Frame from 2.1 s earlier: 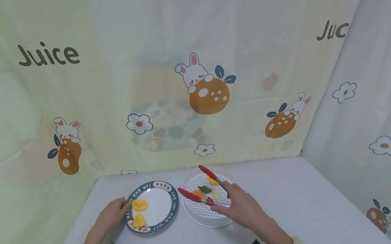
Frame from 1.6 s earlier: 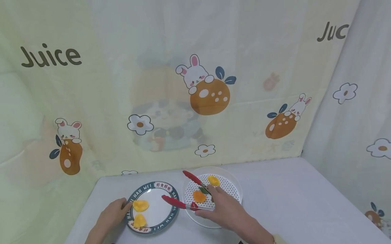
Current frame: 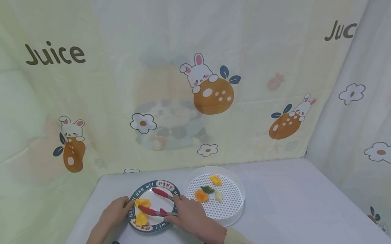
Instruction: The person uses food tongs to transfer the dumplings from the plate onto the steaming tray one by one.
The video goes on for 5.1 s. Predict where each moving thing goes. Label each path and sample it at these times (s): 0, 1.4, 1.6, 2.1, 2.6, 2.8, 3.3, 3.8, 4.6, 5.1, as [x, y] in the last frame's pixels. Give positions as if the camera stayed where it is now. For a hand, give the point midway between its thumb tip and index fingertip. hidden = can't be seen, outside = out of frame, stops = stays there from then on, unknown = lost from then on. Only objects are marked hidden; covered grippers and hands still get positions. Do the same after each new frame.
red-tipped metal tongs: [167, 207] [168, 206] [170, 206] [177, 206] [171, 207] [171, 206] [173, 204] [179, 203] [198, 202] [226, 201]
yellow dumpling: [143, 203] [146, 198] [147, 198] [153, 200] [155, 199] [154, 200] [154, 197] [158, 196] [175, 193] [202, 194]
right hand: [176, 207] [177, 208] [179, 208] [186, 210] [182, 209] [181, 209] [182, 206] [187, 206] [206, 205] [234, 205]

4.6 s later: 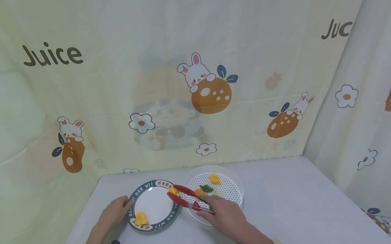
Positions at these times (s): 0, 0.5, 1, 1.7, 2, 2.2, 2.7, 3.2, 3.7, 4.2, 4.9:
red-tipped metal tongs: [197, 201] [225, 200] [231, 205] [224, 195] [214, 191] [204, 191] [170, 219] [163, 224] [161, 228] [161, 228] [172, 209]
yellow dumpling: [173, 192] [201, 193] [209, 201] [216, 205] stops
yellow dumpling: [141, 219] [141, 219] [141, 219] [141, 219] [141, 219] [141, 219] [141, 219] [141, 219] [140, 221] [140, 221] [150, 200]
right hand: [205, 204] [232, 203] [240, 208] [232, 197] [223, 192] [213, 193] [181, 218] [171, 224] [169, 230] [170, 230] [180, 210]

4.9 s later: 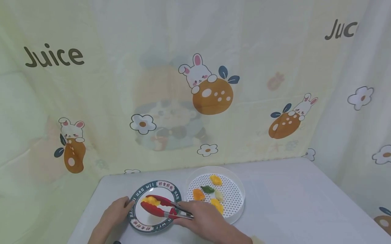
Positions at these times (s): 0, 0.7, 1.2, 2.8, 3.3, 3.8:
red-tipped metal tongs: [173, 210] [200, 204] [225, 198] [192, 216] [179, 226] [180, 226]
yellow dumpling: [152, 201] [178, 193] [206, 187] [210, 197] stops
right hand: [181, 212] [207, 206] [232, 201] [202, 212] [190, 228] unknown

